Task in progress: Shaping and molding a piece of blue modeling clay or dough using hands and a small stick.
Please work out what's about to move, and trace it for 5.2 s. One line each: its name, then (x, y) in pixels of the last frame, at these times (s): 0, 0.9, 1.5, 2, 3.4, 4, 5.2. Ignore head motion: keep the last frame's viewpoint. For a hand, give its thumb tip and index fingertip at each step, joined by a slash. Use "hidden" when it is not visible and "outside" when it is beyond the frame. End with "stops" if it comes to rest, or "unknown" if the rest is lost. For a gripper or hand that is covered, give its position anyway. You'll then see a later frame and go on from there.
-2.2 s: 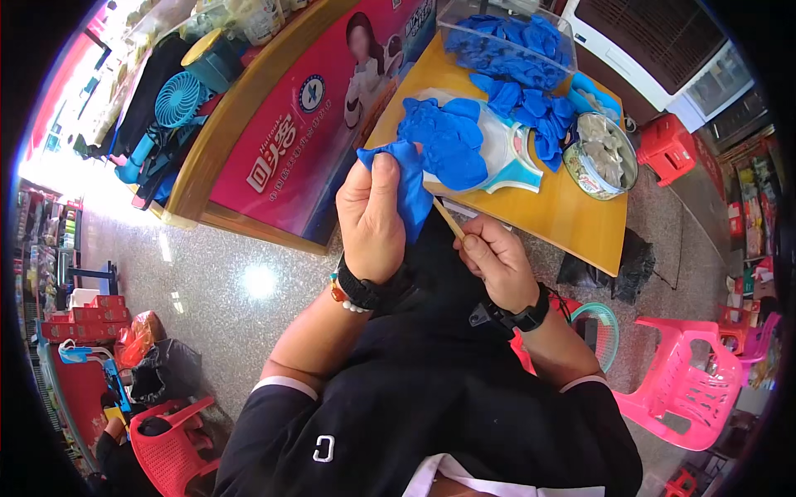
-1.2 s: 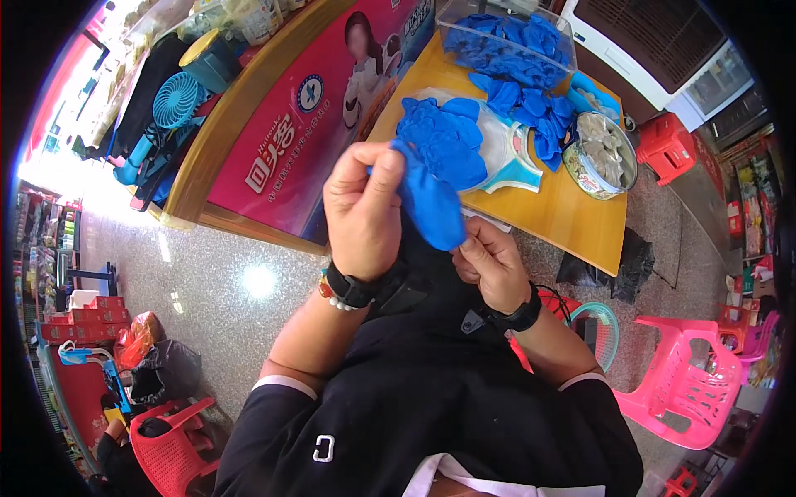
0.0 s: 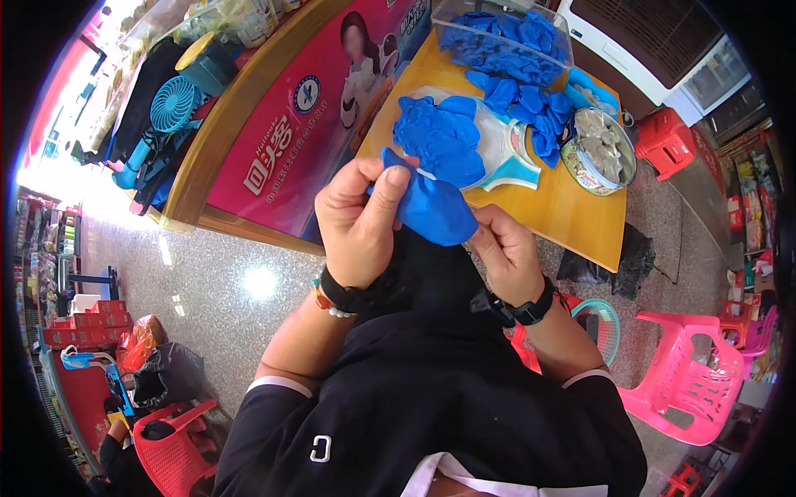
blue fabric piece: (430, 204) (430, 206) (434, 203) (427, 212) (427, 195) (421, 191) (421, 184)
left hand: (399, 169)/(409, 166) (400, 165)/(406, 147) (405, 170)/(399, 178) (388, 168)/(413, 169) (419, 182)/(424, 153) (404, 174)/(416, 173) (382, 162)/(414, 141)
right hand: (471, 226)/(468, 229) (471, 227)/(471, 228) (471, 227)/(467, 232) (470, 238)/(461, 247) (474, 236)/(468, 247) (470, 224)/(462, 235) (474, 224)/(474, 216)

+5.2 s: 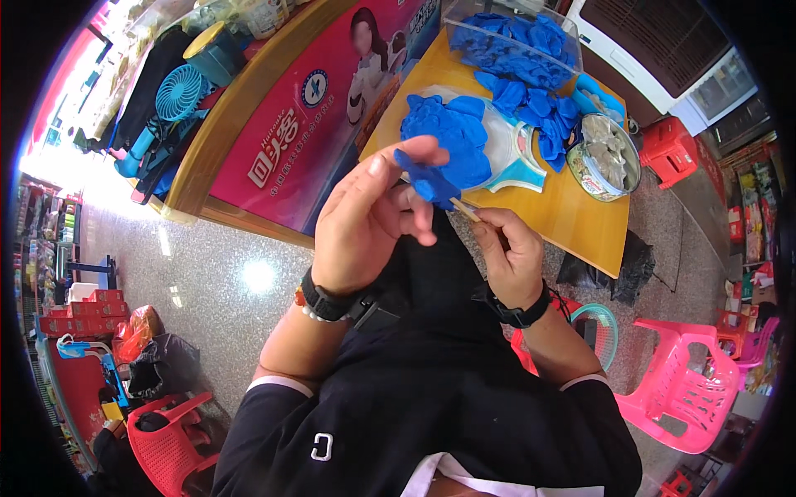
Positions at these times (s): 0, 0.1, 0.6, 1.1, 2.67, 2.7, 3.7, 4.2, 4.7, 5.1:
blue fabric piece: (429, 181) (430, 177) (442, 178) (436, 174) (419, 154) (419, 155) (410, 173) (433, 175) (407, 162) (414, 176)
small wooden stick: (468, 211) (469, 211) (469, 213) (467, 210) (467, 193) (467, 192) (458, 193) (479, 204) (453, 201) (450, 216)
left hand: (392, 158)/(424, 138) (395, 162)/(427, 147) (406, 168)/(411, 180) (397, 161)/(416, 173) (416, 180)/(423, 198) (420, 183)/(426, 202) (398, 163)/(397, 180) (423, 173)/(422, 181) (380, 156)/(399, 152) (394, 165)/(411, 170)
right hand: (479, 224)/(479, 215) (478, 224)/(477, 211) (480, 223)/(478, 206) (480, 220)/(471, 210) (477, 218)/(462, 210) (481, 214)/(464, 207) (478, 211)/(466, 201) (487, 218)/(474, 213) (471, 218)/(462, 214) (464, 233)/(449, 237)

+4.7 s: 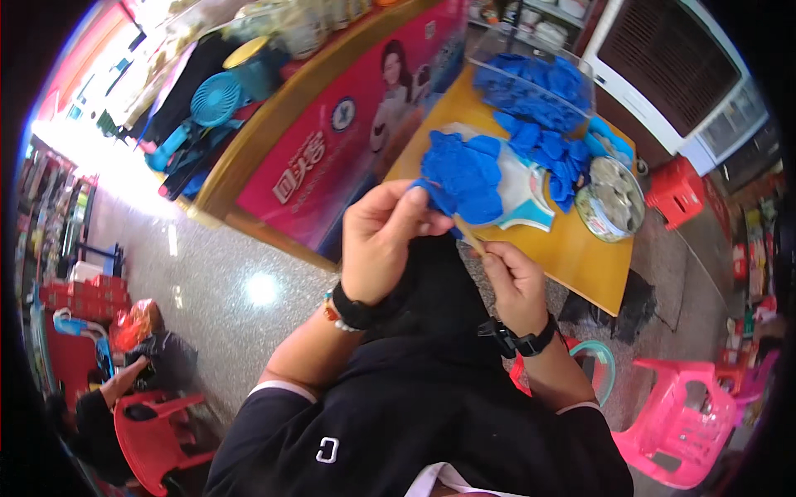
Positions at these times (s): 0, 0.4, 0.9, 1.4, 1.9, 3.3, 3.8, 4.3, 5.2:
blue fabric piece: (438, 199) (443, 213) (440, 213) (445, 234) (447, 220) (428, 199) (450, 217) (452, 197) (456, 223)
small wooden stick: (473, 239) (469, 252) (469, 247) (469, 253) (471, 256) (469, 245) (480, 253) (485, 235) (481, 245)
left hand: (415, 191)/(431, 189) (427, 201)/(442, 207) (408, 196)/(429, 202) (440, 217)/(444, 219) (435, 212)/(446, 211) (431, 231)/(421, 170) (412, 211)/(438, 210) (423, 216)/(456, 219) (449, 199)/(440, 219)
right hand: (487, 256)/(480, 251) (480, 269)/(466, 271) (485, 270)/(474, 269) (488, 267)/(481, 262) (481, 271)/(469, 273) (494, 262)/(488, 259) (493, 264)/(489, 257) (496, 254)/(482, 257) (491, 257)/(479, 259)

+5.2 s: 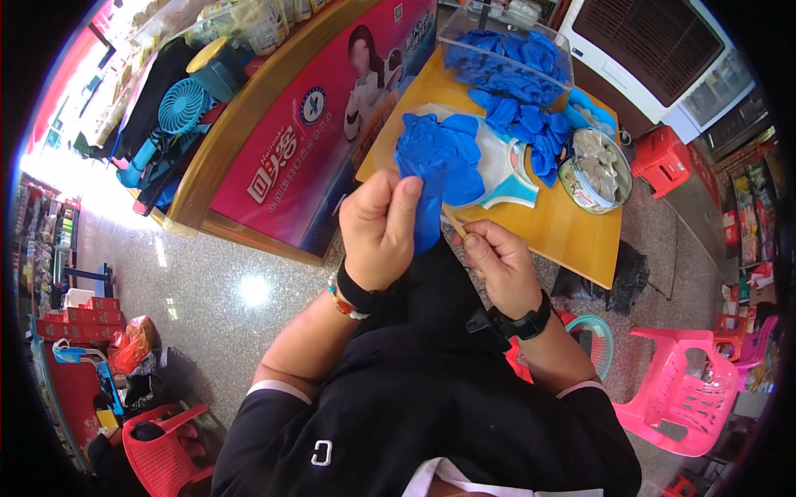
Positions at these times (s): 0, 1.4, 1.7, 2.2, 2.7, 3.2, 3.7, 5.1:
blue fabric piece: (425, 205) (405, 214) (426, 201) (423, 213) (417, 219) (421, 214) (423, 219) (421, 212)
left hand: (415, 180)/(408, 202) (377, 181)/(377, 172) (389, 188)/(386, 183) (401, 195)/(402, 195) (387, 184)/(399, 176) (393, 184)/(399, 180) (398, 183)/(404, 179) (389, 183)/(401, 184)
right hand: (468, 236)/(456, 240) (459, 245)/(447, 252) (469, 235)/(455, 242) (459, 243)/(448, 239) (460, 246)/(452, 244) (458, 240)/(448, 239) (453, 251)/(438, 257) (447, 251)/(434, 259)

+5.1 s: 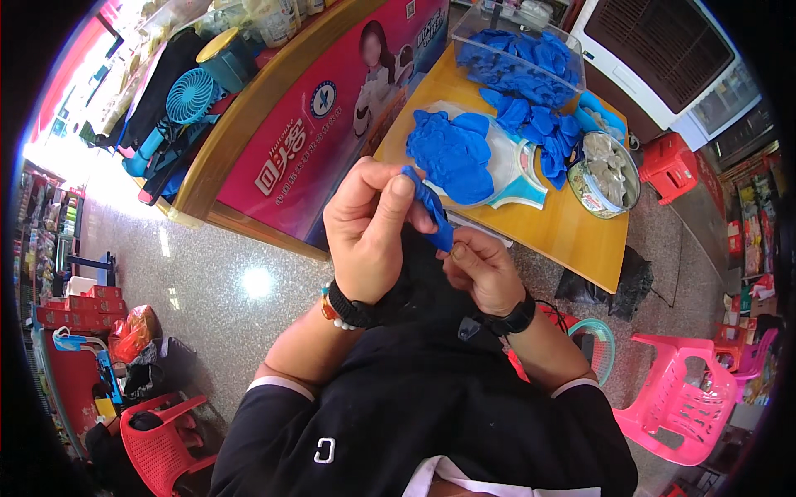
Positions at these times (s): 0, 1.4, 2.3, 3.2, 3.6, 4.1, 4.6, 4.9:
blue fabric piece: (432, 209) (416, 217) (437, 190) (417, 188) (425, 166) (408, 181) (411, 185) (421, 190)
small wooden stick: hidden (445, 231) (457, 226) (447, 223) (469, 197) (457, 213) stops
left hand: (401, 178)/(413, 180) (405, 185)/(405, 174) (405, 188)/(406, 205) (378, 172)/(390, 186) (414, 201)/(406, 204) (411, 193)/(422, 193) (407, 187)/(409, 167) (422, 190)/(422, 187)
right hand: (456, 249)/(442, 256) (466, 246)/(453, 255) (470, 236)/(464, 233) (466, 236)/(464, 231) (481, 217)/(468, 220) (475, 226)/(467, 223) stops

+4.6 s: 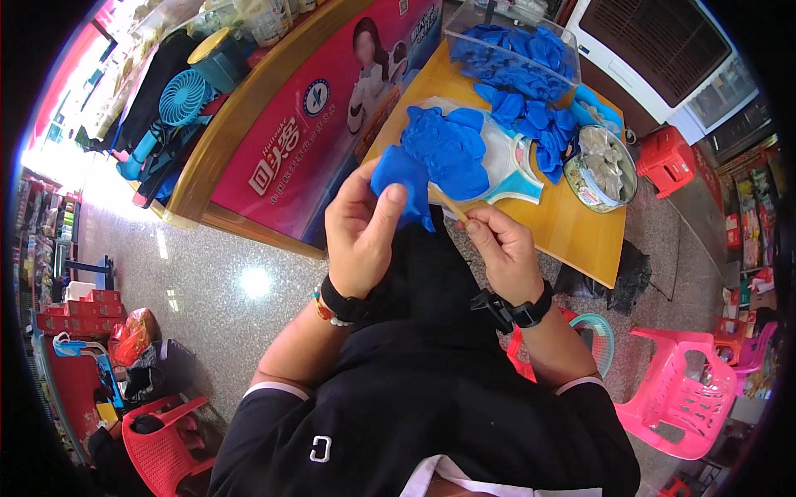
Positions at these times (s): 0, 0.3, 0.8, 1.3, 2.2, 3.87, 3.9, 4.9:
blue fabric piece: (404, 183) (414, 188) (399, 199) (400, 232) (416, 197) (435, 181) (435, 181) (424, 201)
small wooden stick: (453, 207) (452, 209) (445, 211) (450, 242) (462, 213) hidden hidden hidden
left hand: (400, 185)/(402, 164) (415, 187)/(415, 184) (386, 160)/(394, 163) (416, 173)/(429, 180) (407, 192)/(413, 190) (416, 179)/(415, 174) (417, 180)/(415, 174) (386, 163)/(392, 149)
right hand: (470, 223)/(462, 220) (464, 222)/(456, 220) (468, 223)/(465, 218) (482, 241)/(482, 240) (480, 223)/(467, 234) (462, 221)/(449, 232) (461, 221)/(448, 231) (459, 236)/(448, 247)

